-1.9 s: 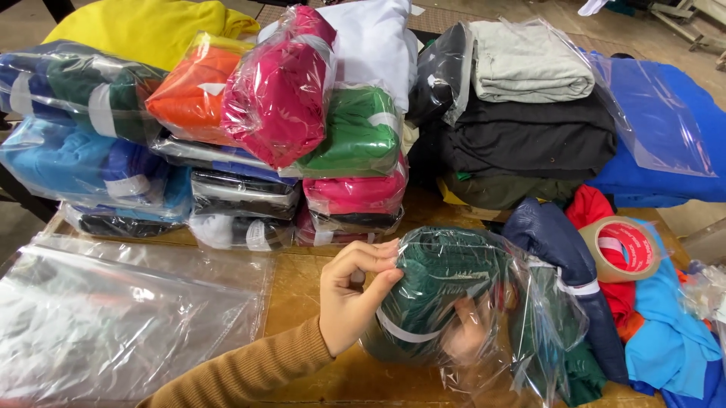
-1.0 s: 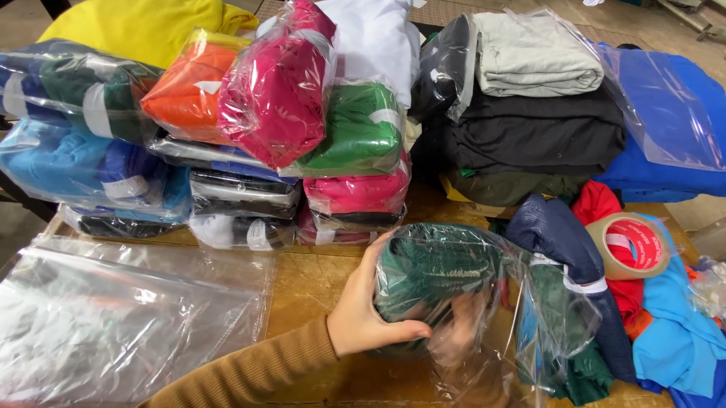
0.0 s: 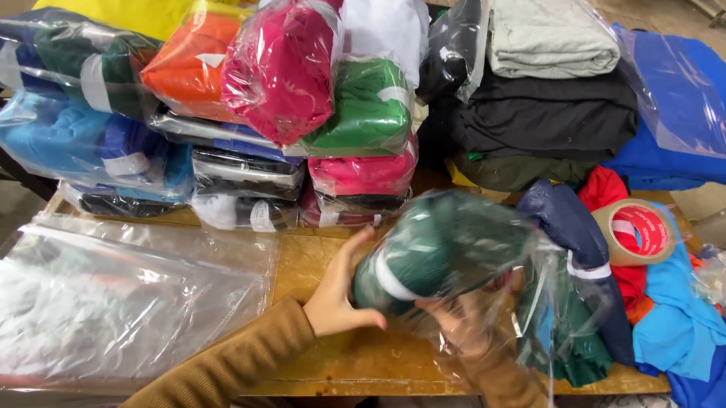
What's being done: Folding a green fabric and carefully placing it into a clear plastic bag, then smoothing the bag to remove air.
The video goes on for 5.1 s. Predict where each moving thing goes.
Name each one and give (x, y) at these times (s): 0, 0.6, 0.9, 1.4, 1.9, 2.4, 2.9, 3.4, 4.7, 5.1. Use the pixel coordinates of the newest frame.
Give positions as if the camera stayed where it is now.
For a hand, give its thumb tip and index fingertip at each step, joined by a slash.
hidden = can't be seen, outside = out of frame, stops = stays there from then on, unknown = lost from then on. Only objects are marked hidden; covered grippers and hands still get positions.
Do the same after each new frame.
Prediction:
dark green fabric roll with white band: (437, 252) (465, 266) (471, 265) (465, 251) (437, 259) (422, 262) (417, 255) (408, 252) stops
clear plastic bag: (467, 283) (472, 291) (474, 293) (462, 282) (451, 295) (443, 298) (442, 295) (439, 290) stops
left hand: (380, 326)/(366, 234) (401, 309)/(381, 252) (397, 309)/(390, 250) (394, 295)/(381, 234) (388, 281)/(371, 224) (372, 260)/(365, 235) (357, 255)/(350, 233) (343, 244)/(336, 243) (351, 254)/(360, 234) (351, 252)/(363, 239)
right hand: (415, 285)/(429, 263) (442, 317)/(439, 311) (437, 295)/(436, 274) (443, 277)/(430, 255) (453, 278)/(411, 265) (415, 287)/(391, 270) (394, 283)/(388, 271) (383, 314)/(384, 301) (379, 285)/(386, 286) (371, 283)/(371, 275)

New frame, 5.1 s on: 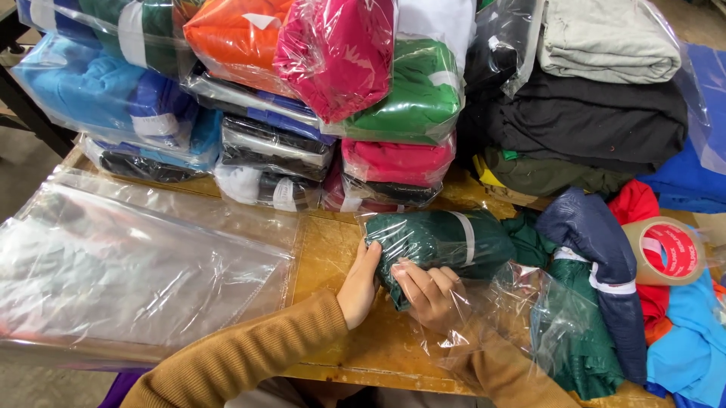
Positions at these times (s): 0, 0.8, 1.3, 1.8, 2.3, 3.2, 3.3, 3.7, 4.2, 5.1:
dark green fabric roll with white band: (437, 248) (431, 241) (433, 238) (434, 242) (431, 240) (432, 242) (433, 245) (436, 244) (443, 244) (452, 265)
clear plastic bag: (467, 291) (460, 286) (462, 280) (465, 286) (467, 288) (463, 289) (463, 293) (463, 293) (471, 300) (473, 260)
left hand: (376, 244)/(387, 231) (369, 237)/(376, 228) (373, 252)/(375, 237) (390, 261)/(378, 233) (375, 250)/(368, 237) (393, 245)/(380, 237) (399, 251)/(377, 239) (391, 253)/(356, 227) (399, 296)/(439, 300) (383, 219)/(394, 215)
right hand: (397, 278)/(399, 270) (405, 283)/(380, 267) (390, 272)/(392, 273) (398, 280)/(404, 283) (398, 280)/(384, 272) (394, 301)/(375, 287) (397, 300)/(375, 285) (429, 330)/(400, 314) (635, 324)/(632, 296) (532, 244)/(525, 255)

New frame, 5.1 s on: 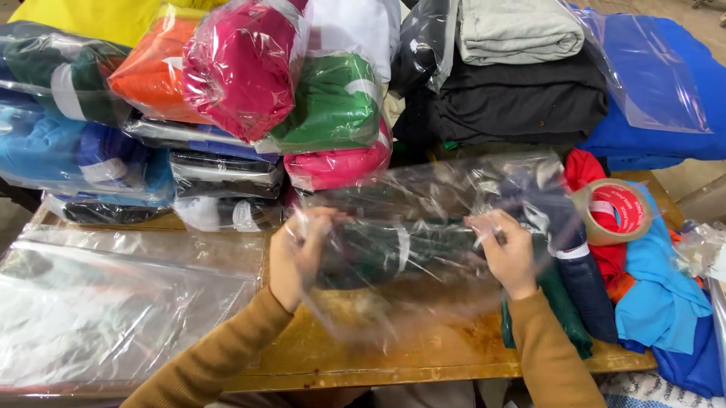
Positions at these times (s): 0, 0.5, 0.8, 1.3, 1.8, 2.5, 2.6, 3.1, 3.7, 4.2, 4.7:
dark green fabric roll with white band: (399, 252) (385, 259) (385, 260) (387, 265) (384, 265) (384, 253) (381, 252) (375, 253) (379, 261) stops
clear plastic bag: (417, 244) (392, 214) (393, 217) (395, 219) (399, 216) (406, 171) (404, 172) (399, 169) (406, 194) (404, 181) (391, 229)
left hand: (323, 218)/(335, 213) (327, 245)/(329, 220) (318, 235)/(330, 227) (307, 230)/(320, 234) (296, 225)/(301, 214) (259, 156)/(270, 150) (243, 144)/(251, 142) (261, 138)/(254, 150) (272, 161)/(233, 150) (263, 168)/(265, 138) (260, 176)/(260, 172)
right hand: (473, 220)/(469, 231) (476, 211)/(469, 229) (478, 213)/(471, 235) (490, 227)/(480, 251) (512, 224)/(487, 220) (543, 168)/(530, 155) (545, 171)/(530, 162) (556, 133)/(596, 108) (580, 162)/(581, 152) (550, 182)/(556, 147) (555, 192)/(552, 191)

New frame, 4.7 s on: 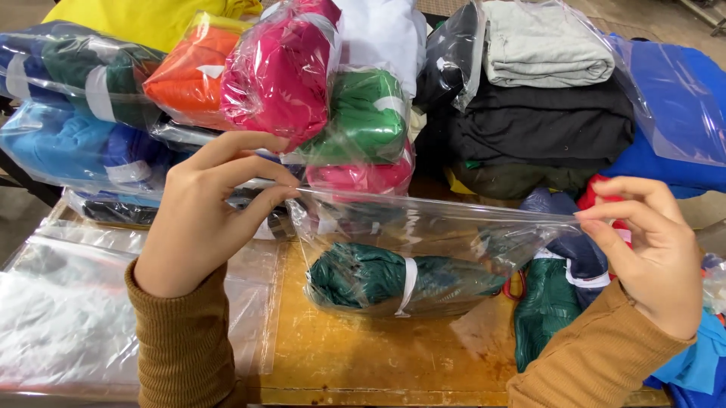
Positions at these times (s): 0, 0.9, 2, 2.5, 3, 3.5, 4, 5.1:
clear plastic bag: (417, 247) (416, 242) (417, 246) (430, 226) (429, 228) (427, 225) (423, 243) (422, 236)
left hand: (292, 187)/(292, 183) (283, 182)/(287, 193) (298, 197)/(323, 192) (296, 188)/(297, 143) (298, 197)/(293, 150) (297, 176)/(298, 150) (292, 188)/(299, 179) (288, 188)/(294, 150)
right hand: (585, 219)/(582, 217) (579, 207)/(574, 207) (577, 209)/(550, 204) (623, 201)/(628, 192) (611, 215)/(625, 193) (615, 212)/(625, 195) (619, 210)/(624, 206) (620, 212)/(622, 179)

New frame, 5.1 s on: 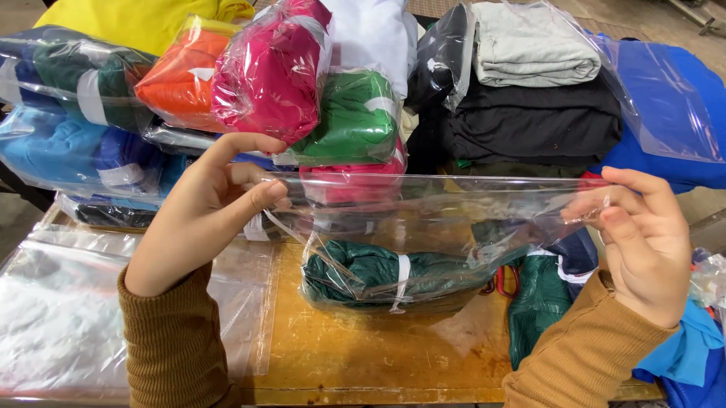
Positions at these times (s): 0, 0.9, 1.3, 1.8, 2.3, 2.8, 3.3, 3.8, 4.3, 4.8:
left hand: (280, 188)/(286, 152) (290, 183)/(294, 190) (288, 182)/(294, 188) (289, 194)/(289, 158) (290, 181)/(288, 155) (291, 182)/(291, 150) (280, 183)/(260, 152) (286, 174)/(295, 166) (285, 172)/(297, 165) (292, 209)/(306, 168)
right hand: (607, 208)/(609, 175) (581, 215)/(599, 173) (580, 208)/(565, 182) (583, 199)/(610, 166) (574, 213)/(569, 175) (569, 214)/(584, 182) (578, 224)/(605, 209) (581, 208)/(589, 187) (551, 236)/(583, 195) (560, 232)/(569, 210)

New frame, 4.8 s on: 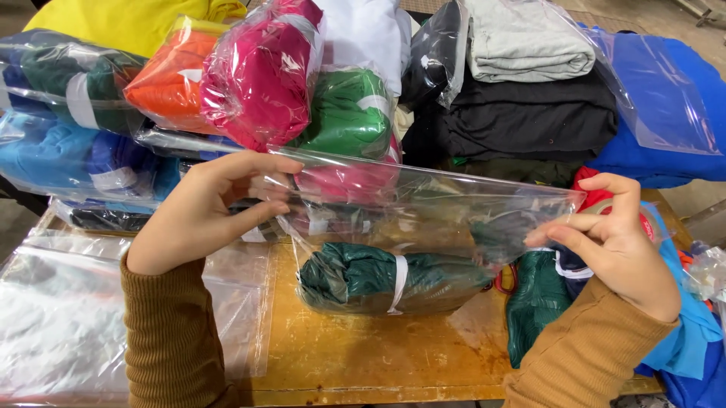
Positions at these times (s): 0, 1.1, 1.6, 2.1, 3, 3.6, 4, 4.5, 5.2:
dark green fabric roll with white band: (395, 280) (392, 275) (390, 273) (387, 269) (382, 318) stops
clear plastic bag: (408, 232) (402, 230) (400, 237) (393, 230) (396, 263) (395, 261) (395, 261) (391, 271) (391, 284)
left hand: (284, 210)/(298, 168) (269, 199)/(278, 176) (269, 221)/(285, 197) (286, 210)/(290, 185) (277, 238)/(280, 201) (266, 218)/(266, 190) (260, 212)/(269, 208) (269, 228)/(271, 218) (268, 224)/(263, 227)
right hand: (555, 229)/(564, 206) (526, 239)/(561, 168) (541, 241)/(556, 184) (535, 210)/(530, 208) (549, 243)/(543, 229) (543, 232)/(536, 228) (544, 230)/(534, 228) (524, 264)/(521, 225) (535, 232)/(533, 220)

